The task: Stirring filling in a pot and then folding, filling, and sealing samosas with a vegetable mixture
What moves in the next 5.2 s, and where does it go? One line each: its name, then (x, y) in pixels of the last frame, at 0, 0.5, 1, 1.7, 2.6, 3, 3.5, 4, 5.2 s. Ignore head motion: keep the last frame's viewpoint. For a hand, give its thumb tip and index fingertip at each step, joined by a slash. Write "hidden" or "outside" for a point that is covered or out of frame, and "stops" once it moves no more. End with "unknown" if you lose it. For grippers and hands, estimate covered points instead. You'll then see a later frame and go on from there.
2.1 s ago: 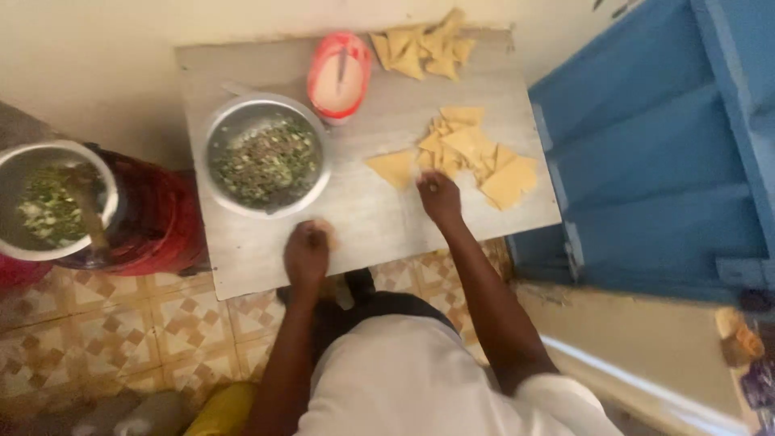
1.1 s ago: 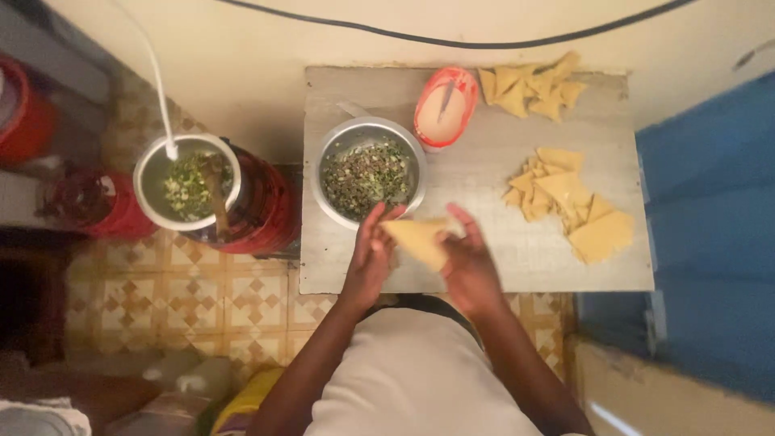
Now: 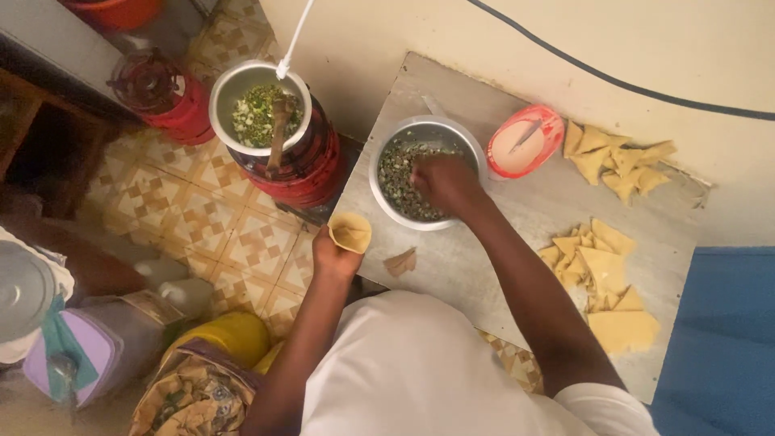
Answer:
triangular samosa wrapper: (350, 233) (375, 214) (368, 220) (368, 214) (382, 198) (373, 201) (364, 204) stops
metal spoon: hidden hidden (430, 192) (420, 187) (410, 186) (436, 198) hidden hidden (411, 192)
left hand: (328, 225)/(342, 211) (350, 211)/(365, 197) (344, 212)/(358, 201) (344, 209)/(358, 197) (363, 174)/(374, 173) (349, 179)/(364, 179) (342, 195)/(360, 186) (346, 191)/(352, 198) (345, 191)/(351, 196)
right hand: (411, 179)/(423, 180) (411, 181)/(410, 175) (435, 184)/(424, 182) (443, 181)/(431, 180) (436, 212)/(421, 200) (449, 192)/(434, 182) (436, 150)/(427, 143) (435, 178)/(427, 176) (425, 189)/(415, 186)

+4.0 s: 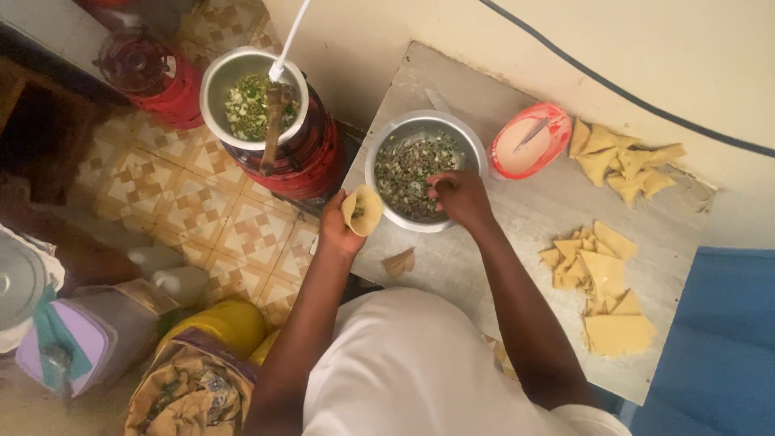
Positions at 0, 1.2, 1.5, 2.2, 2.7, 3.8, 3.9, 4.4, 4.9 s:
triangular samosa wrapper: (362, 211) (362, 206) (365, 206) (383, 196) (380, 200) (314, 210) (315, 208) (313, 200) (317, 199)
metal spoon: hidden (412, 196) (442, 189) (416, 212) (398, 221) (323, 206) (307, 208) (285, 218) (333, 197)
left hand: (344, 191)/(350, 198) (343, 190)/(349, 196) (338, 193)/(348, 198) (361, 174)/(379, 169) (357, 180)/(367, 184) (297, 186)/(302, 192) (293, 185)/(297, 193) (288, 169)/(296, 178) (292, 177)/(302, 180)
right hand: (438, 183)/(429, 179) (427, 194)/(417, 190) (468, 189)/(455, 185) (439, 233)/(420, 224) (421, 228)/(401, 223) (350, 210)/(332, 208) (336, 213)/(315, 214) (307, 225)/(291, 229) (366, 214)/(348, 210)

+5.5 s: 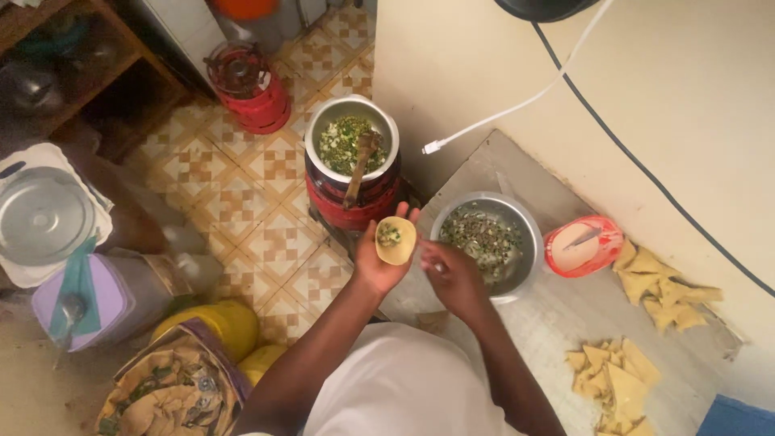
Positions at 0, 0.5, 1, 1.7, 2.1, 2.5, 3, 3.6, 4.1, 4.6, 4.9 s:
triangular samosa wrapper: (395, 240) (408, 252) (416, 250) (418, 254) (410, 249) (428, 253) (416, 255) (438, 262) (464, 280) (539, 343) (547, 346)
metal spoon: (434, 263) hidden hidden hidden hidden hidden hidden hidden hidden (532, 262) (532, 262)
left hand: (375, 222)/(399, 206) (402, 228)/(419, 236) (405, 248)/(414, 227) (403, 258)/(415, 236) (398, 254)/(410, 234) (415, 262)/(424, 237) (412, 258)/(411, 239) (438, 278)/(443, 255) (459, 291)/(464, 273) (541, 379)/(559, 363) (523, 370)/(541, 362)
right hand: (420, 263)/(420, 241) (411, 257)/(409, 237) (412, 251)/(421, 240) (422, 249)/(427, 238) (419, 257)/(423, 226) (432, 246)/(443, 234) (415, 259)/(421, 235) (430, 275)/(441, 249) (465, 292)/(470, 269) (545, 349)/(546, 334) (578, 372)/(582, 361)

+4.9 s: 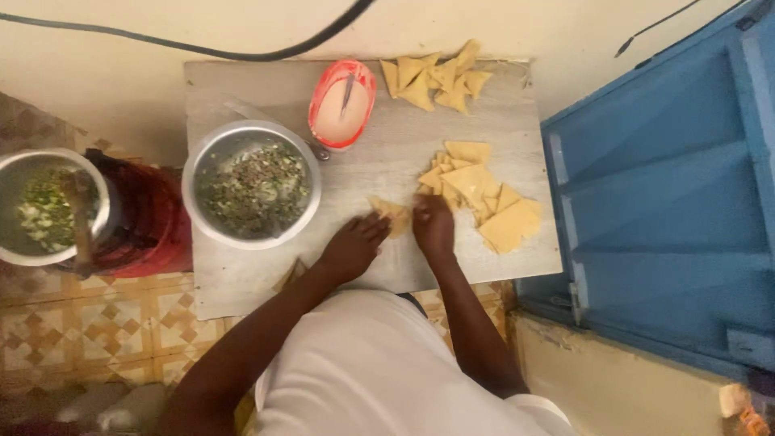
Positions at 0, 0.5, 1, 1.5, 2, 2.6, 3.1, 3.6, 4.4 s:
triangular samosa wrapper: (466, 183) (463, 180) (464, 184) (415, 174) (317, 232) (209, 280) (238, 256) (247, 251) (217, 243)
metal spoon: (320, 155) (320, 155) (320, 155) (320, 155) (320, 155) (285, 223) hidden hidden (284, 189)
left hand: (380, 249)/(390, 230) (367, 257)/(370, 241) (361, 264)/(373, 247) (357, 215)/(357, 182) (263, 212)/(294, 201) (179, 290)/(181, 272) (216, 271)/(219, 243) (225, 261)/(233, 236) (179, 248)/(186, 232)
right hand: (422, 209)/(419, 198) (480, 182)/(480, 181) (495, 173)/(507, 162) (435, 168)/(442, 152) (353, 231)/(341, 192) (258, 219)/(280, 218) (264, 192)/(266, 187) (245, 224)/(254, 225) (269, 198)/(260, 201)

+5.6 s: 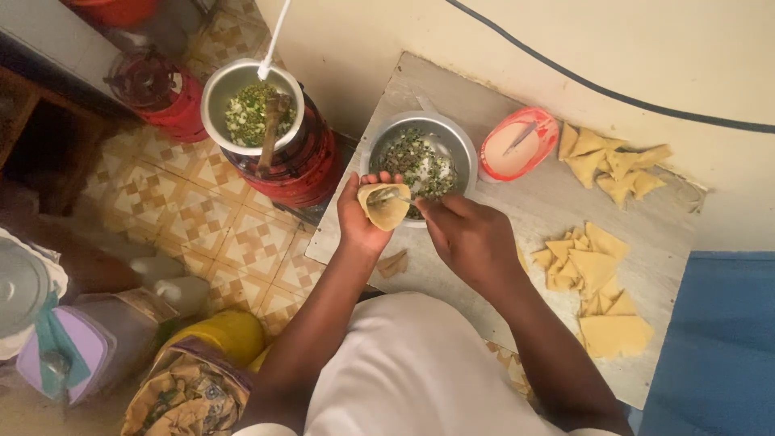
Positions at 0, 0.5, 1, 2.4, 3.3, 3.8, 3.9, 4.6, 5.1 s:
triangular samosa wrapper: (384, 205) (384, 201) (394, 193) (405, 213) (399, 245) (401, 250) (403, 250) (411, 247) (398, 245)
metal spoon: (407, 199) (424, 199) (429, 197) hidden (462, 183) stops
left hand: (354, 174)/(363, 184) (357, 172)/(367, 180) (371, 161)/(381, 169) (386, 198)/(401, 193) (378, 251)/(389, 225) (381, 255)/(397, 234) (380, 255)/(397, 236) (398, 263)/(408, 240) (394, 258)/(397, 240)
right hand: (429, 212)/(428, 215) (455, 213)/(451, 213) (460, 209)/(458, 208) (403, 216)/(407, 187) (399, 248)/(410, 218) (408, 256)/(418, 218) (409, 254)/(412, 228) (427, 249)/(418, 223) (406, 260)/(394, 229)

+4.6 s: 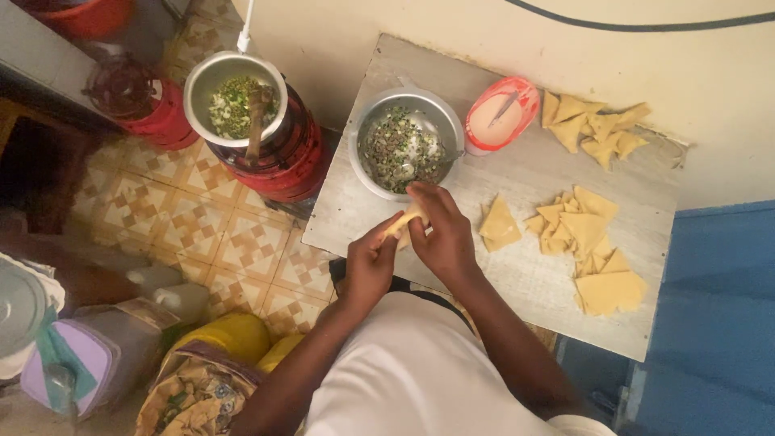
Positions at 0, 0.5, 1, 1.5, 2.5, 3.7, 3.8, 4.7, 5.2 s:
triangular samosa wrapper: (404, 222) (392, 222) (406, 224) (443, 240) (473, 263) stops
triangular samosa wrapper: (584, 230) (584, 230) (584, 230) (584, 230) (584, 230) (463, 220) (463, 214) (402, 229) (353, 222)
metal spoon: (451, 159) (451, 159) (451, 159) (451, 159) (451, 159) (451, 159) (451, 159) (451, 159) (425, 170)
left hand: (393, 231)/(401, 209) (388, 228)/(390, 211) (402, 242)/(408, 210) (441, 250)/(440, 236) (459, 274)/(478, 260) (468, 226)/(460, 207) (463, 226)/(458, 206) (371, 201)/(391, 192) (334, 215)/(349, 204)
right hand: (419, 214)/(409, 188) (400, 227)/(385, 197) (413, 222)/(415, 210) (440, 251)/(445, 230) (514, 247)/(521, 242) (494, 223)/(473, 214) (467, 227)/(460, 213) (408, 223)/(399, 216) (428, 161)/(433, 158)

